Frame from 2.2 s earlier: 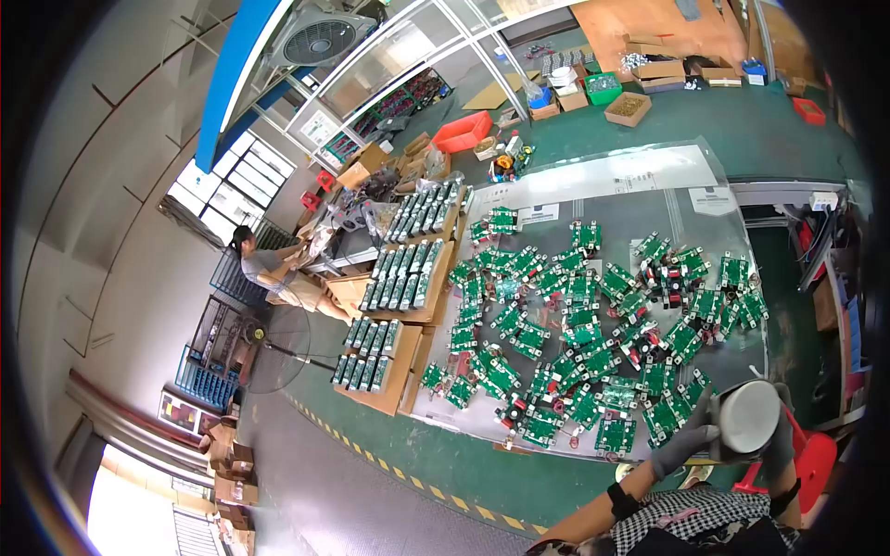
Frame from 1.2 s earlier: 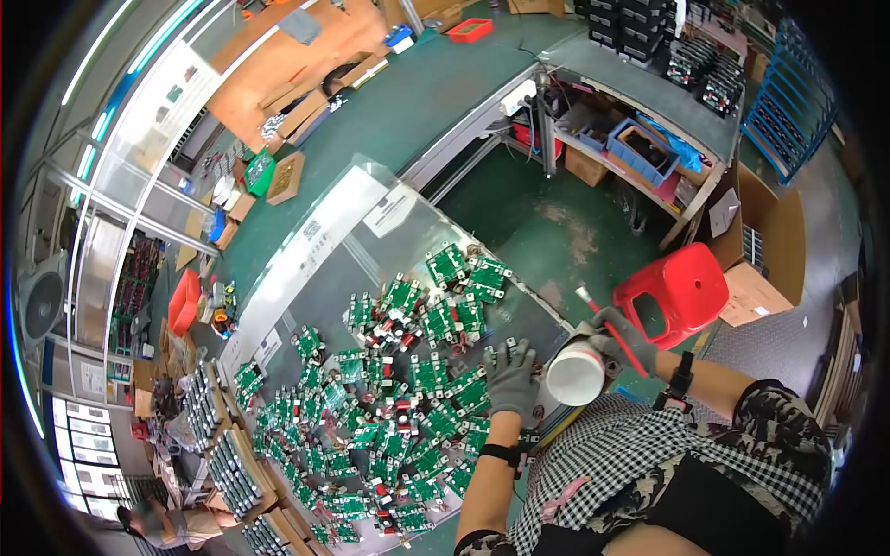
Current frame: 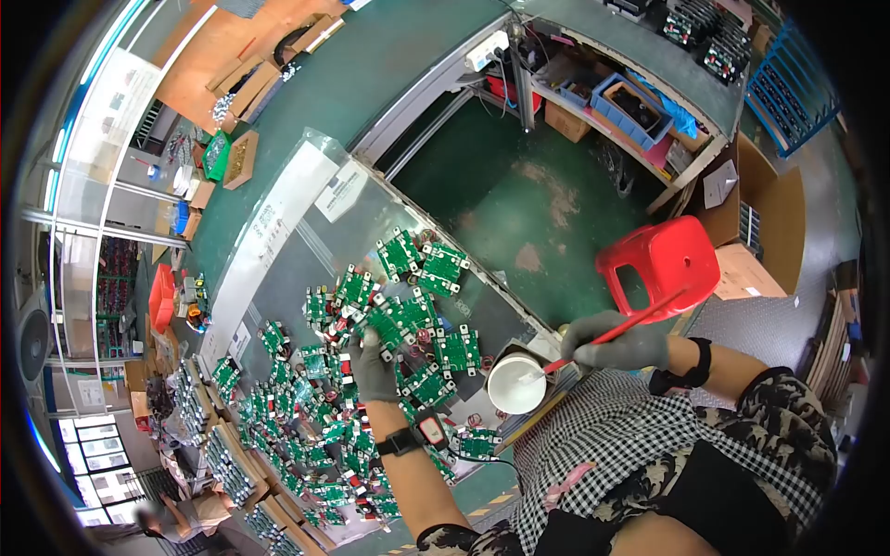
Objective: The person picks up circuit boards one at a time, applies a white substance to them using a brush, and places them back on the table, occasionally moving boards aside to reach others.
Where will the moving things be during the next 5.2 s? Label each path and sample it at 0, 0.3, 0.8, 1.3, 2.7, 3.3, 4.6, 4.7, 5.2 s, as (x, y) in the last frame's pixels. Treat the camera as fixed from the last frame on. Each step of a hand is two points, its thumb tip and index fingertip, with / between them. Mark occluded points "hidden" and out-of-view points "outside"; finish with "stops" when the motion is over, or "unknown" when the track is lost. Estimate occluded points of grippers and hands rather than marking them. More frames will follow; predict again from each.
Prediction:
red-handled brush: (609, 334) (563, 378) (556, 396) (520, 448) (569, 459) (538, 510) (515, 408) (535, 391) (631, 340)
green circuit board: (382, 328) (396, 382) (395, 432) (420, 481) (421, 480) (378, 428) (361, 379) (343, 353) (315, 207)
left hand: (369, 328)/(365, 322) (369, 382)/(384, 365) (359, 427)/(374, 403) (395, 458)/(405, 430) (398, 460)/(407, 430) (363, 451)/(350, 415) (347, 402)/(343, 372) (329, 374)/(327, 351) (327, 207)/(322, 206)
right hand: (582, 351)/(570, 355) (539, 392)/(530, 386) (571, 385)/(544, 395) (476, 470)/(459, 460) (521, 491)/(506, 484) (500, 502)/(475, 499) (483, 405)/(462, 399) (496, 394)/(477, 390) (622, 328)/(613, 332)

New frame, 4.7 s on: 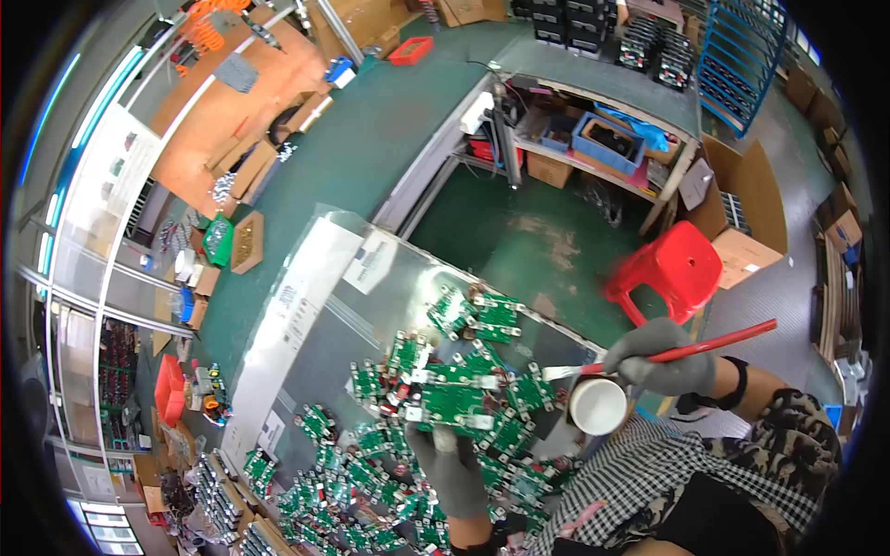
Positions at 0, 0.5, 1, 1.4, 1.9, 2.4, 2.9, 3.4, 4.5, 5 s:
red-handled brush: (665, 356) (699, 308) (704, 379) (670, 395) (656, 375) (711, 388) (699, 391) (692, 379) (720, 388) (690, 463)
green circuit board: (452, 400) (342, 280) (333, 271) stops
green circuit board: (449, 311) (449, 311) (457, 310) (421, 345) (461, 428) (552, 470) (581, 503) (581, 507) (552, 459) (539, 431)
left hand: (440, 427)/(421, 409) (356, 280)/(349, 280) (451, 303)/(440, 301) (388, 350)/(399, 342) (431, 445)/(437, 427) (514, 471)/(508, 430) (558, 489)/(552, 429) (565, 497)/(554, 434) (521, 470)/(500, 425) (522, 449)/(490, 425)
right hand: (634, 373)/(614, 379) (690, 301)/(682, 309) (677, 382)/(662, 377) (643, 407)/(633, 406) (642, 392)/(633, 399) (679, 416)/(657, 417) (648, 451)/(631, 452) (639, 445)/(619, 446) (679, 417)/(654, 420) (633, 468)/(630, 464)

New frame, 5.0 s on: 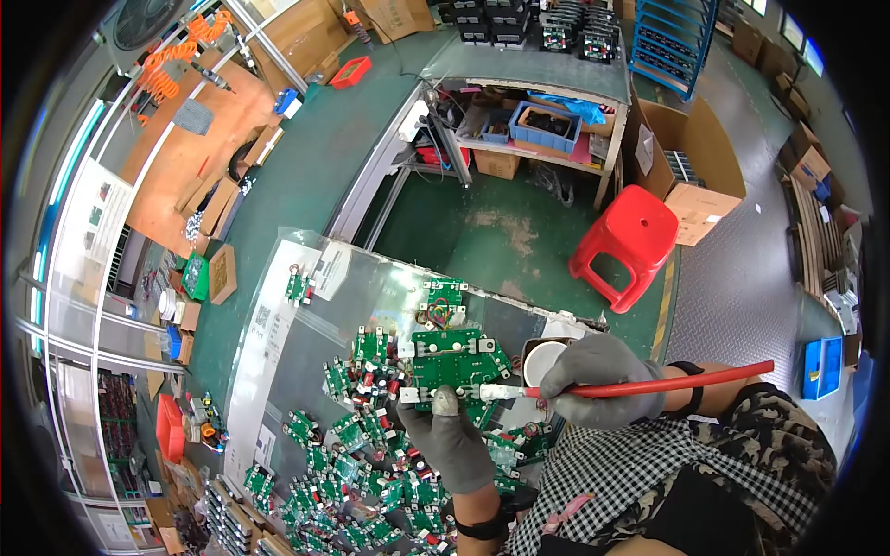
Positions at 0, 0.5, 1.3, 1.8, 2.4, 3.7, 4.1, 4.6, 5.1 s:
red-handled brush: (626, 388) (642, 370) (600, 326) (642, 266) (634, 303) (623, 321) (658, 348) (657, 356) (657, 375)
green circuit board: (448, 367) (439, 375) (419, 361) (320, 293) (312, 288) stops
green circuit board: (445, 297) (445, 297) (445, 297) (445, 297) (445, 297) (472, 422) (519, 442) (522, 445) (512, 445)
left hand: (446, 393)/(419, 378) (431, 399)/(411, 382) (415, 385)/(401, 373) (312, 304)/(315, 301) (446, 316)/(417, 316) (436, 403)/(440, 389) (505, 424)/(504, 405) (508, 424)/(506, 407) (491, 419)/(490, 403)
right hand: (560, 399)/(553, 394) (569, 380)/(560, 378) (546, 340)/(538, 336) (610, 270)/(611, 269) (597, 323)/(590, 319) (615, 326)/(596, 336) (606, 392)/(586, 397) (606, 399)/(588, 402) (608, 415)/(595, 421)

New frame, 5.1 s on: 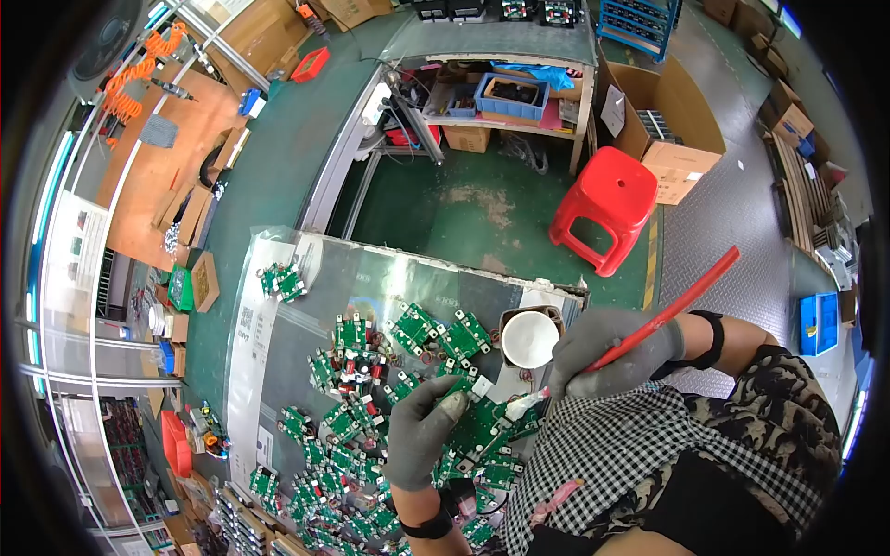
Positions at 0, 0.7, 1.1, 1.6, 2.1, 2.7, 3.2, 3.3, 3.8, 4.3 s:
red-handled brush: (630, 342) (622, 324) (602, 379) (602, 368) (596, 333) (598, 265) (591, 229) (592, 226) (622, 255) (596, 301)
green circuit board: (487, 423) (425, 365) (423, 354) (413, 356) (405, 360) (330, 310) (283, 293) (273, 293) (294, 307) (298, 310)
left hand: (460, 397)/(460, 380) (407, 387)/(400, 358) (415, 380)/(397, 367) (405, 383)/(392, 373) (395, 388)/(379, 368) (326, 326)/(331, 318) (295, 293)/(298, 293) (292, 287)/(289, 294) (311, 313)/(305, 311) (404, 331)/(401, 339)
right hand: (578, 388)/(565, 394) (572, 361)/(555, 359) (535, 390)/(520, 385) (536, 382)/(518, 381) (531, 343)/(513, 346) (552, 279)/(539, 282) (567, 230)/(564, 239) (567, 228)/(564, 236) (597, 261)/(587, 260) (568, 319)/(555, 322)

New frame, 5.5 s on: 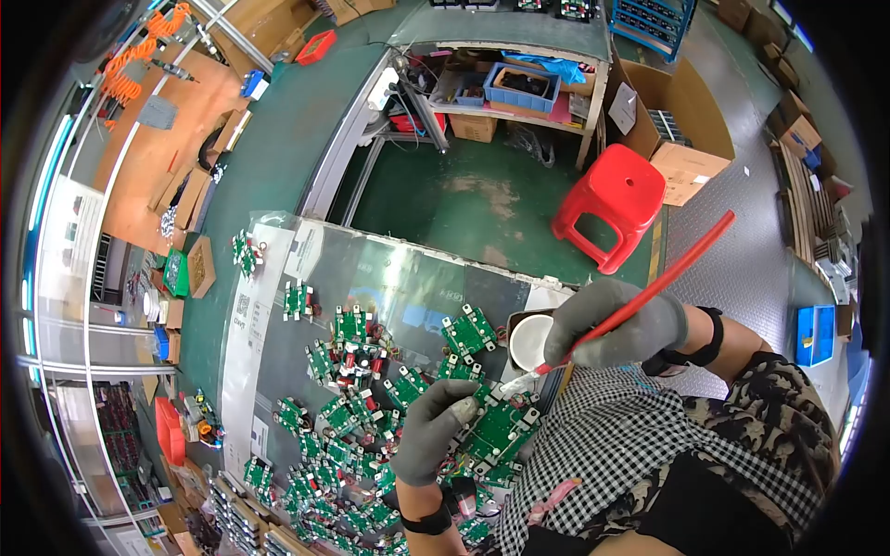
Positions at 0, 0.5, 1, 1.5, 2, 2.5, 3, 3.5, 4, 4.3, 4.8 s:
red-handled brush: (623, 311) (631, 329) (641, 339) (629, 340) (626, 359) (530, 366) (547, 319) (601, 348) (596, 349) (608, 325) (586, 314)
green circuit board: (498, 428) (500, 436) (488, 436) (483, 435) (426, 358) (434, 353) (421, 337) (394, 355) stops
left hand: (468, 404)/(475, 388) (471, 413)/(476, 397) (456, 412)/(459, 394) (449, 410)/(454, 394) (426, 394)/(397, 363) (436, 390)/(403, 364) (417, 380)/(418, 343) (404, 391)/(372, 369) (409, 394)/(378, 369) (403, 398)/(373, 371) (403, 400)/(376, 373)
right hand: (583, 355)/(558, 360) (585, 375)/(562, 379) (594, 387)/(575, 395) (585, 390)/(564, 398) (578, 372)/(555, 375) (507, 370)/(504, 360) (506, 327)/(506, 308) (550, 363)/(523, 364) (547, 370)/(526, 375) (559, 348)/(535, 350) (539, 332)/(516, 335)

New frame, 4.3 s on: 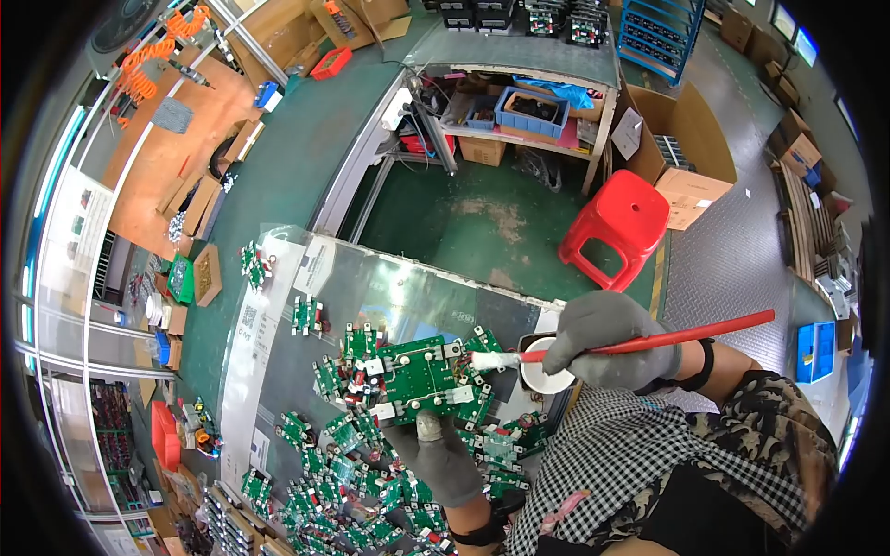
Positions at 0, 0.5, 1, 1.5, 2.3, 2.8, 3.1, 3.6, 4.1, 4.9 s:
red-handled brush: (626, 346) (606, 336) (568, 366) (601, 273) (624, 289) (612, 343) (592, 349) (615, 320) (639, 331) (641, 350)
green circuit board: (419, 378) (423, 378) (387, 369) (324, 333) (291, 286) stops
green circuit board: (327, 378) (327, 378) (327, 378) (327, 378) (334, 379) (326, 380) (288, 401) (475, 418) (517, 452) (507, 450)
left hand: (426, 416)/(394, 390) (426, 418)/(396, 392) (403, 406)/(377, 385) (328, 344)/(328, 331) (327, 379)/(320, 382) (305, 381)/(311, 380) (261, 411)/(268, 405) (445, 401)/(447, 381) (502, 423)/(499, 403) (482, 421)/(482, 401)
right hand: (580, 368)/(558, 371) (562, 354)/(541, 356) (524, 389)/(511, 392) (584, 289)/(571, 293) (604, 308)/(594, 304) (578, 361)/(571, 362) (567, 364)/(563, 369) (615, 316)/(591, 339) (601, 377)/(580, 381) (607, 398)/(585, 404)

